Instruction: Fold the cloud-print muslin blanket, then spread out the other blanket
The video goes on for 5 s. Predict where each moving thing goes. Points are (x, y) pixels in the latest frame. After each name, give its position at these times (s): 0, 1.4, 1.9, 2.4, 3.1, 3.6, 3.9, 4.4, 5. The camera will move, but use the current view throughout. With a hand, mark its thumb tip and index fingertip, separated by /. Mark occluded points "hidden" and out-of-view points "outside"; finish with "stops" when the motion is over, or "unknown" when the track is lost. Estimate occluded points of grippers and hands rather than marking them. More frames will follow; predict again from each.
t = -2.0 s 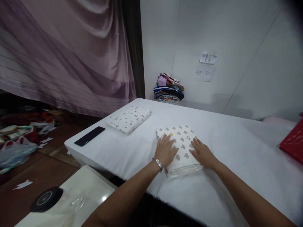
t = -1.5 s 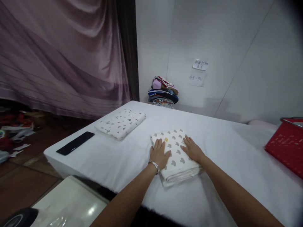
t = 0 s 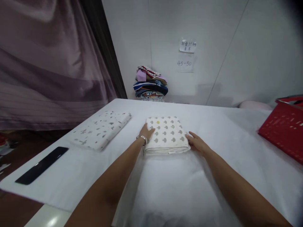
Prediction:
left hand: (154, 129)/(147, 123) (183, 146)/(183, 146) (183, 143)/(184, 142) (185, 147)/(187, 144) (182, 156)/(185, 148) (145, 155)/(149, 149) (148, 153)/(147, 148) (146, 152)/(147, 150) (151, 153)/(156, 146)
right hand: (185, 135)/(189, 132) (188, 146)/(184, 142) (186, 141)/(185, 143) (186, 144)/(184, 147) (181, 149)/(177, 141) (182, 153)/(178, 144) (182, 153)/(178, 146) stops

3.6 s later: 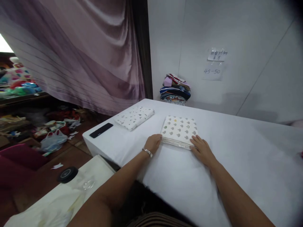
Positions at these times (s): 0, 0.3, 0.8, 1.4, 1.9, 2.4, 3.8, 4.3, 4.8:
left hand: (160, 140)/(164, 137) (162, 140)/(163, 136) (161, 138)/(162, 137) (165, 140)/(169, 135) (163, 139)/(167, 138) (168, 138)/(170, 138) (166, 140)/(168, 141) stops
right hand: (192, 147)/(189, 140) (192, 147)/(189, 141) (193, 146)/(189, 142) (191, 146)/(187, 141) (191, 146)/(187, 143) (186, 142)/(184, 142) (185, 144)/(182, 144) (186, 147)/(182, 144) (188, 144)/(184, 143)

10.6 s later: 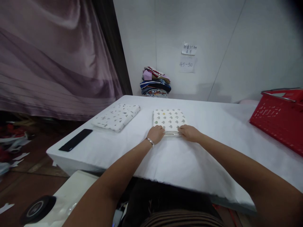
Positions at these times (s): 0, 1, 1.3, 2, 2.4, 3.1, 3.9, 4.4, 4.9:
right hand: (182, 135)/(179, 133) (182, 135)/(179, 133) (182, 134)/(179, 133) (180, 133)/(177, 131) (183, 135)/(177, 130) (183, 134)/(178, 130) (184, 134)/(180, 132) (182, 134)/(178, 128) (171, 138)/(167, 130)

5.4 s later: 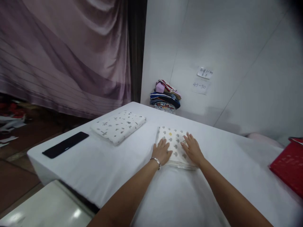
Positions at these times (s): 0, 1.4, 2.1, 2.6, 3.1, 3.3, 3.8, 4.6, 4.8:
white cloud-print muslin blanket: (176, 146) (184, 153) (188, 151) (187, 152) (187, 151) (187, 151) (185, 150) (187, 151) (188, 152)
left hand: (172, 151)/(170, 144) (178, 162)/(173, 151) (163, 140)/(161, 135) (162, 134)/(165, 134) (168, 134)/(168, 130) (181, 147)/(180, 141) (180, 150)/(179, 144) (185, 178)/(187, 161) (191, 181)/(190, 163)

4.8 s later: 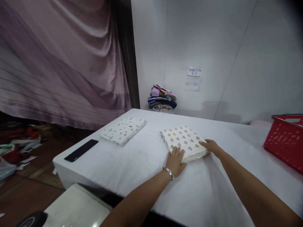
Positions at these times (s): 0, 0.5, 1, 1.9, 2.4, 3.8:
white cloud-print muslin blanket: (185, 143) (191, 149) (192, 148) (193, 150) (192, 149) (187, 146)
left hand: (188, 165)/(186, 151) (181, 152)/(182, 147) (181, 141)/(176, 135) (180, 142)/(176, 135) (175, 142)/(168, 139) (174, 160)/(174, 153)
right hand: (201, 141)/(202, 142) (194, 148)/(194, 140) (187, 151)/(188, 144) (201, 139)/(204, 140) (205, 142)/(211, 141) (205, 162)/(201, 157)

